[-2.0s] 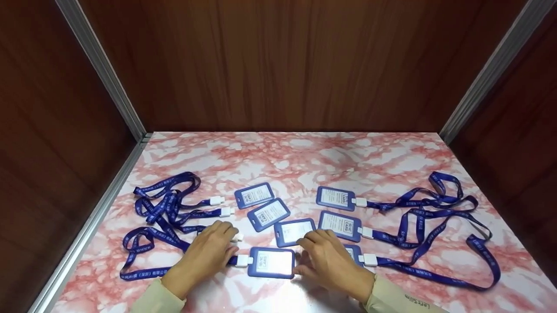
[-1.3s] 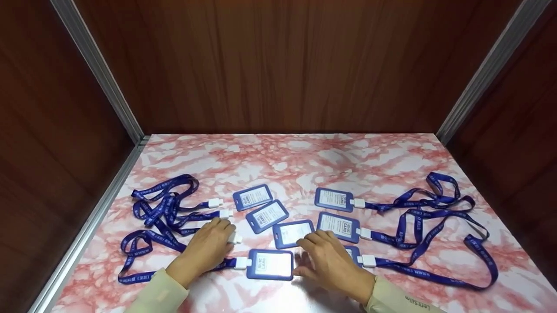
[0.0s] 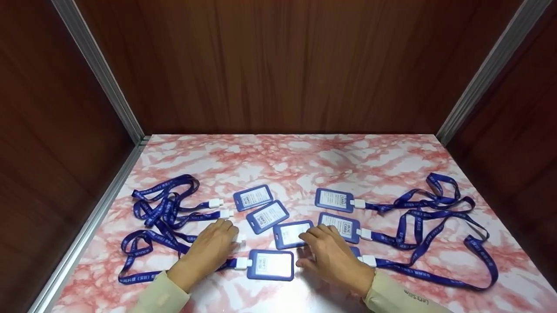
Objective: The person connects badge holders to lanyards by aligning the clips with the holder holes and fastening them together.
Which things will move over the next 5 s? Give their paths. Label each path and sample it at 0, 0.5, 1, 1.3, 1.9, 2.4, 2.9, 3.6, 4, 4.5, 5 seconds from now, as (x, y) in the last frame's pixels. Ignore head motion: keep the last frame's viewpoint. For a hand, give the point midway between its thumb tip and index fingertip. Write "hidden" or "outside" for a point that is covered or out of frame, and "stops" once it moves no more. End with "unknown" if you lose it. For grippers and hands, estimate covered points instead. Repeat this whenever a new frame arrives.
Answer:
blue lanyard with white clip: (173, 233) (174, 233) (174, 233) (174, 232) (175, 233) (175, 233) (178, 233) (182, 233) (185, 234) (187, 234) (190, 234)
left hand: (242, 237) (244, 239) (246, 240) (248, 241) (248, 241) (250, 241) (255, 240) (261, 237) (263, 237) (265, 236) (269, 236)
right hand: (302, 247) (306, 239) (307, 234) stops

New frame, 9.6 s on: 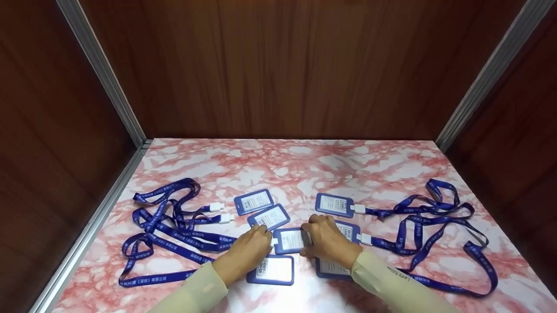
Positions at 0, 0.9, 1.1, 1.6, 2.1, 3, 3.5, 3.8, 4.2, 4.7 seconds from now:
left hand: (274, 239) (273, 240) (271, 237) (259, 229) (244, 219) (232, 217) stops

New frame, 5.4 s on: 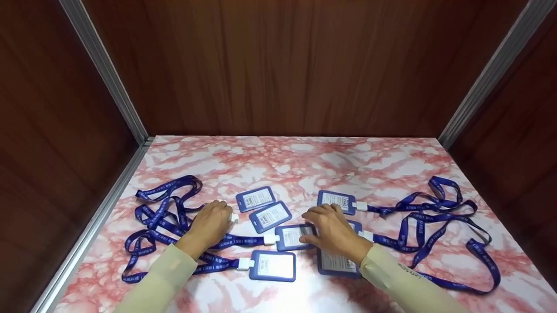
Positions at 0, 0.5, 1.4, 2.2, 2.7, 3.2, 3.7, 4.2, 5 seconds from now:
left hand: (235, 217) (236, 220) (240, 223) (241, 225) (241, 225) (242, 226) (243, 225) (246, 222) (248, 224)
right hand: (305, 224) (303, 220) (301, 213) (294, 208) (287, 208) stops

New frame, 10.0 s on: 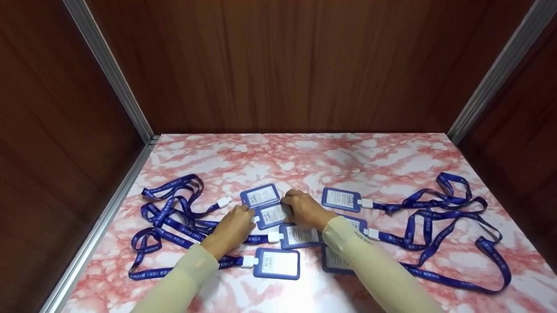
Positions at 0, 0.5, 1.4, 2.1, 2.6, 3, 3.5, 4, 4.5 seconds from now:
blue lanyard with white clip: (201, 223) (201, 224) (235, 224) stops
left hand: (258, 219) (259, 218) (253, 214) (247, 211) (240, 206) (235, 203) (233, 202) stops
right hand: (286, 209) (285, 207) (288, 206) (292, 209) (295, 211) (296, 213) stops

